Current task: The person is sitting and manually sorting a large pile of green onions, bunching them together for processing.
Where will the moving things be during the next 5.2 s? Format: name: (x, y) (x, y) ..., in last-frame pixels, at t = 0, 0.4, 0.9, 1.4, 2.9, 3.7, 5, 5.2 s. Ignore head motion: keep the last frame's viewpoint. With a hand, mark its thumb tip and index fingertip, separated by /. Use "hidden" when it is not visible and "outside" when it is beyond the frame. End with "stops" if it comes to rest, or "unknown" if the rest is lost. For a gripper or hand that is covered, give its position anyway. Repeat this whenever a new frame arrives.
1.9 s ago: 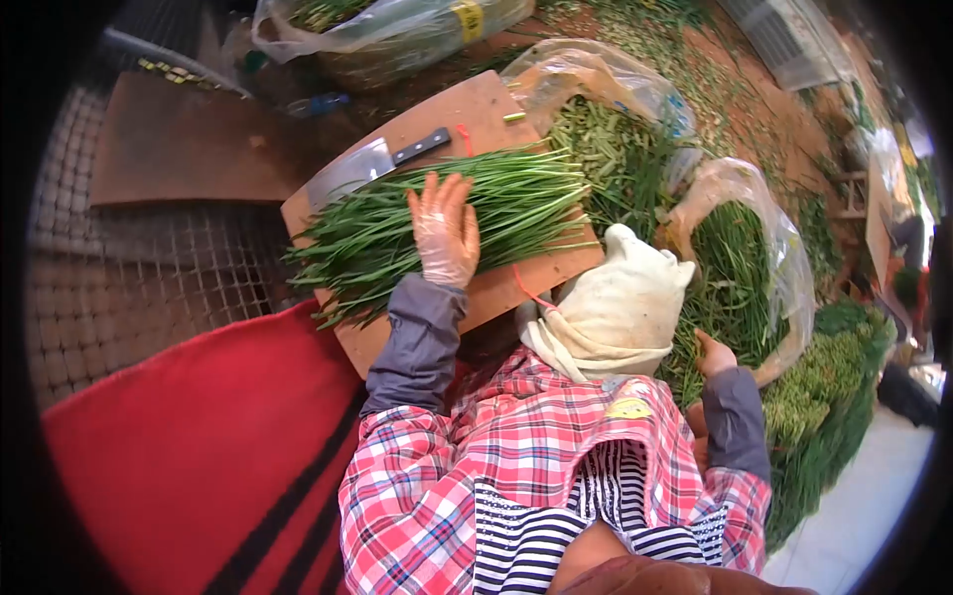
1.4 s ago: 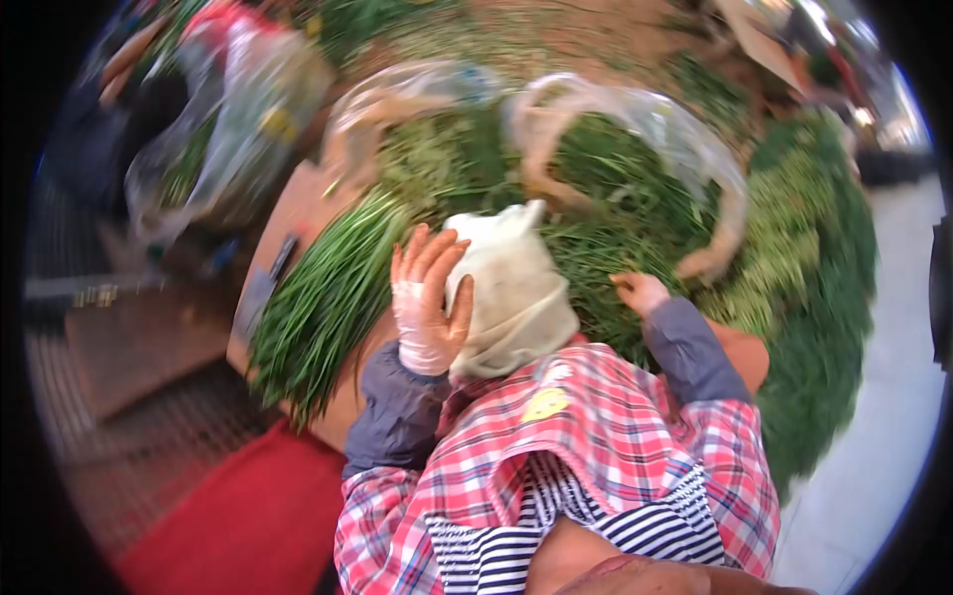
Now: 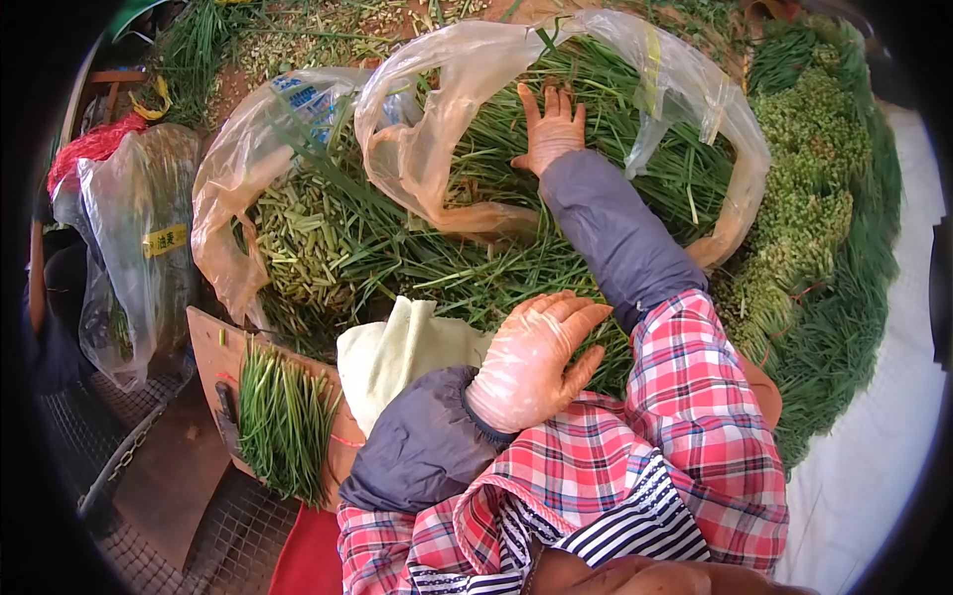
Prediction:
bunch of green onions: (543, 149) (541, 145) (556, 170) (546, 186) (668, 186) (588, 292) (612, 569) (636, 540)
left hand: (596, 354)/(606, 309) (604, 357)/(615, 310) (592, 371)/(603, 328) (597, 381)/(608, 339) (579, 326)/(577, 280) (369, 240)/(415, 181) (615, 474)/(639, 438) (600, 451)/(605, 414)
right hand: (517, 161)/(530, 83) (519, 155)/(513, 78) (579, 200)/(578, 130) (547, 213)/(545, 125) (672, 198)/(670, 156) (709, 231)/(708, 221) (617, 555)/(658, 495) (676, 527)/(722, 477)

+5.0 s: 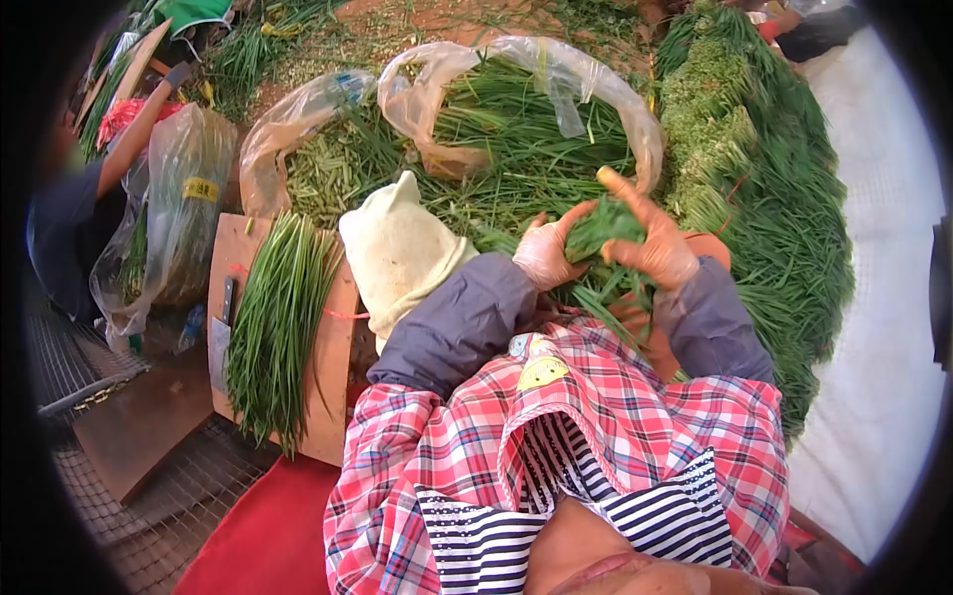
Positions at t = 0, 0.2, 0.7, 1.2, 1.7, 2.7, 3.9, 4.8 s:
bunch of green onions: (599, 231) (610, 221) (614, 205) (616, 201) (732, 100) (512, 187) (462, 252) (462, 247)
left hand: (592, 270)/(589, 205) (574, 270)/(568, 241) (530, 242)/(524, 219) (525, 232)/(510, 216) (523, 249)/(487, 209) (528, 238)/(528, 201) (480, 330)/(466, 265) (445, 313)/(432, 254)
right hand: (607, 255)/(605, 182) (642, 208)/(646, 155) (655, 201)/(654, 154) (675, 195)/(673, 152) (799, 115)/(791, 81) (534, 263)/(519, 225) (498, 249)/(493, 204) (512, 214)/(506, 185)

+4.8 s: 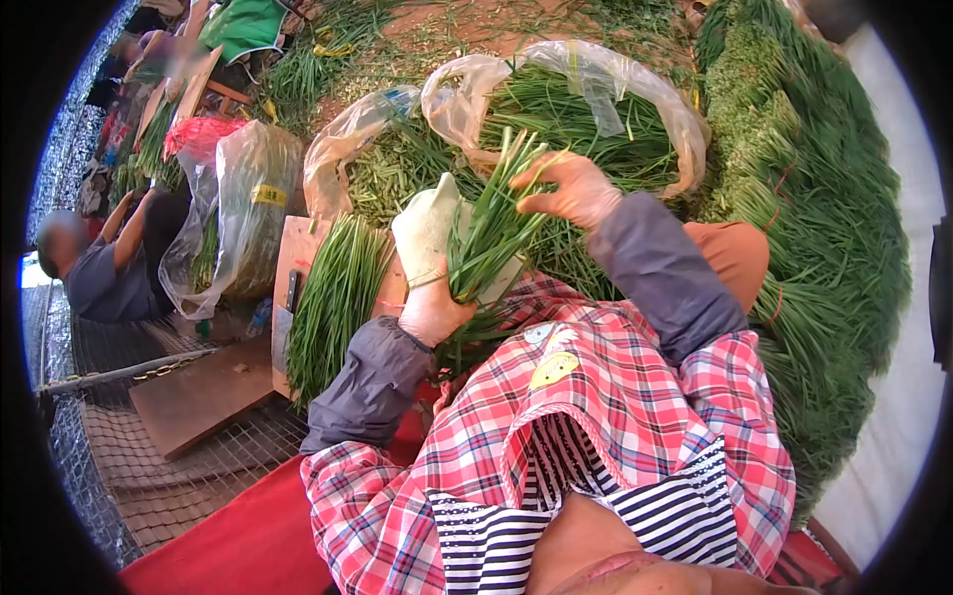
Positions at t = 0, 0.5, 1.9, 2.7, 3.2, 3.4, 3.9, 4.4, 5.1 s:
bunch of green onions: (484, 238) (480, 255) (579, 210) (543, 241) (472, 255) (481, 255) (464, 263) (481, 254) (445, 254)
left hand: (471, 300)/(459, 246) (471, 321)/(462, 262) (554, 275)/(560, 251) (533, 308)/(537, 277) (467, 315)/(467, 286) (487, 312)/(483, 271) (466, 318)/(456, 266) (480, 307)/(461, 253) (453, 309)/(450, 275)
right hand: (525, 206)/(521, 180) (549, 197)/(535, 178) (611, 172)/(556, 165) (633, 122)/(609, 119) (651, 135)/(643, 120) (568, 204)/(565, 145) (642, 190)/(639, 187) (491, 211)/(490, 220) (638, 150)/(637, 140)

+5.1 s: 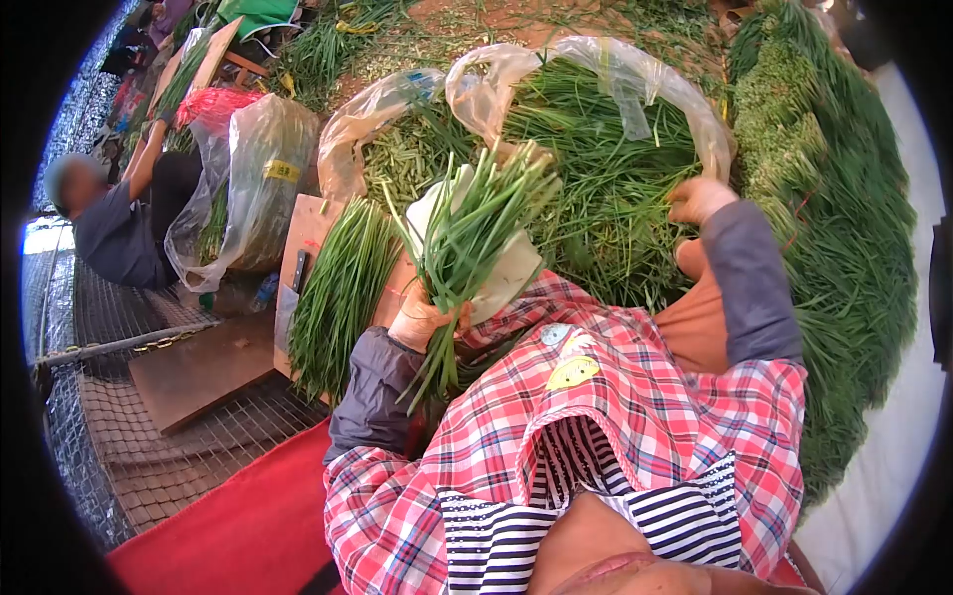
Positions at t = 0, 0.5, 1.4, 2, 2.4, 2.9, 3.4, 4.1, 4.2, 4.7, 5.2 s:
bunch of green onions: (465, 250) (461, 246) (485, 243) (486, 255) (486, 254) (475, 248) (474, 221) (583, 213) (578, 209) (571, 199) (550, 220)
left hand: (468, 307)/(468, 272) (468, 297)/(455, 245) (473, 294)/(466, 262) (441, 276)/(456, 266) (439, 274)/(455, 266) (463, 308)/(456, 256) (462, 281)/(459, 249) (533, 258)/(500, 168) (541, 246)/(501, 174) (570, 273)/(570, 242) (535, 293)/(535, 257)
right hand: (671, 162)/(669, 151) (536, 226)/(524, 215) (537, 212)/(540, 201) (552, 230)/(545, 215) (578, 252)/(556, 219) (572, 230)/(566, 198) (615, 223)/(603, 194) (591, 189)/(561, 178) (578, 200)/(546, 183) (636, 122)/(634, 98) (600, 154)/(594, 137)

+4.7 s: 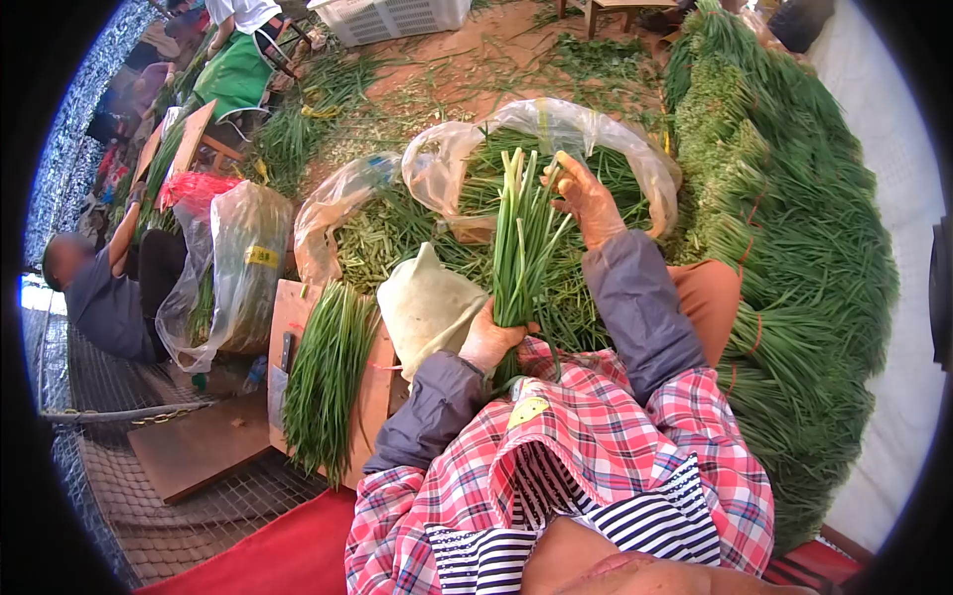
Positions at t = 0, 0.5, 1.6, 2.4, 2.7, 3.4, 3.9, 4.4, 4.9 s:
bunch of green onions: (518, 260) (498, 282) (432, 317) (433, 321) (433, 318) (458, 344) (436, 362) (427, 341) (417, 343)
left hand: (526, 327)/(523, 299) (497, 349)/(493, 317) (427, 375)/(403, 335) (429, 382)/(416, 347) (428, 377)/(407, 343) (434, 383)/(426, 339) (408, 406)/(404, 373) (411, 391)/(416, 393) (403, 394)/(416, 398)
right hand: (559, 181)/(560, 157) (531, 216)/(525, 202) (499, 245)/(504, 208) (504, 261)/(497, 257) (601, 263)/(601, 258) (473, 322)/(471, 312) (609, 275)/(608, 262) (547, 239)/(539, 231) (558, 262)/(558, 243)

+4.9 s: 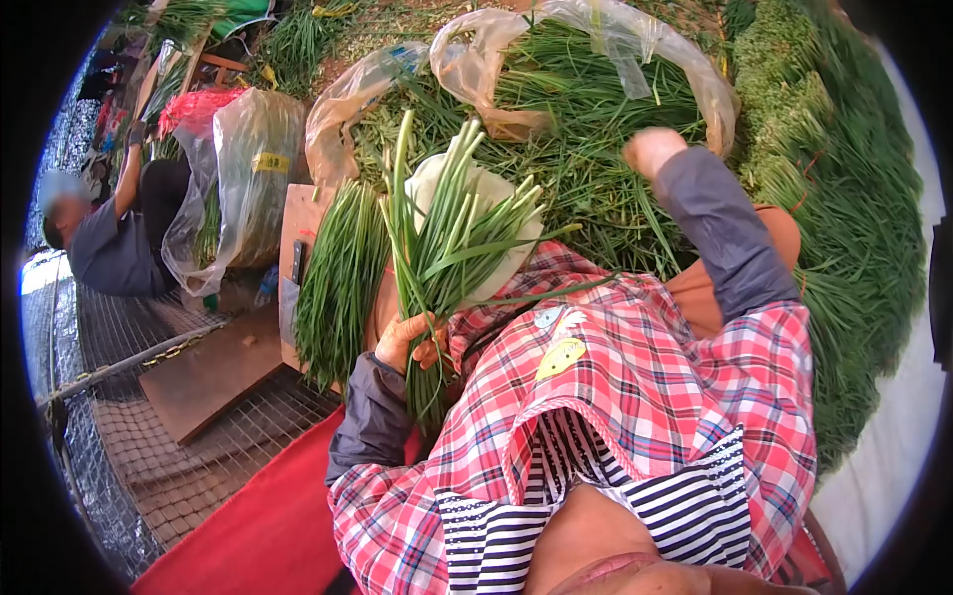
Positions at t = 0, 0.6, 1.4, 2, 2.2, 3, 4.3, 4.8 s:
bunch of green onions: (444, 253) (427, 219) (617, 144) (586, 214) (584, 216) (574, 242) (568, 248) (603, 255)
left hand: (425, 314)/(439, 317) (423, 287)/(433, 291) (526, 207)/(516, 150) (533, 165)/(535, 143) (534, 169)/(537, 145) (530, 174)/(528, 159) (565, 206)/(564, 166) (611, 239)/(623, 212)
right hand: (611, 171)/(610, 149) (633, 206)/(634, 182) (609, 129)/(586, 116) (597, 200)/(584, 189) (601, 206)/(585, 202) (628, 159)/(613, 163) (645, 155)/(636, 127) (545, 194)/(534, 171)

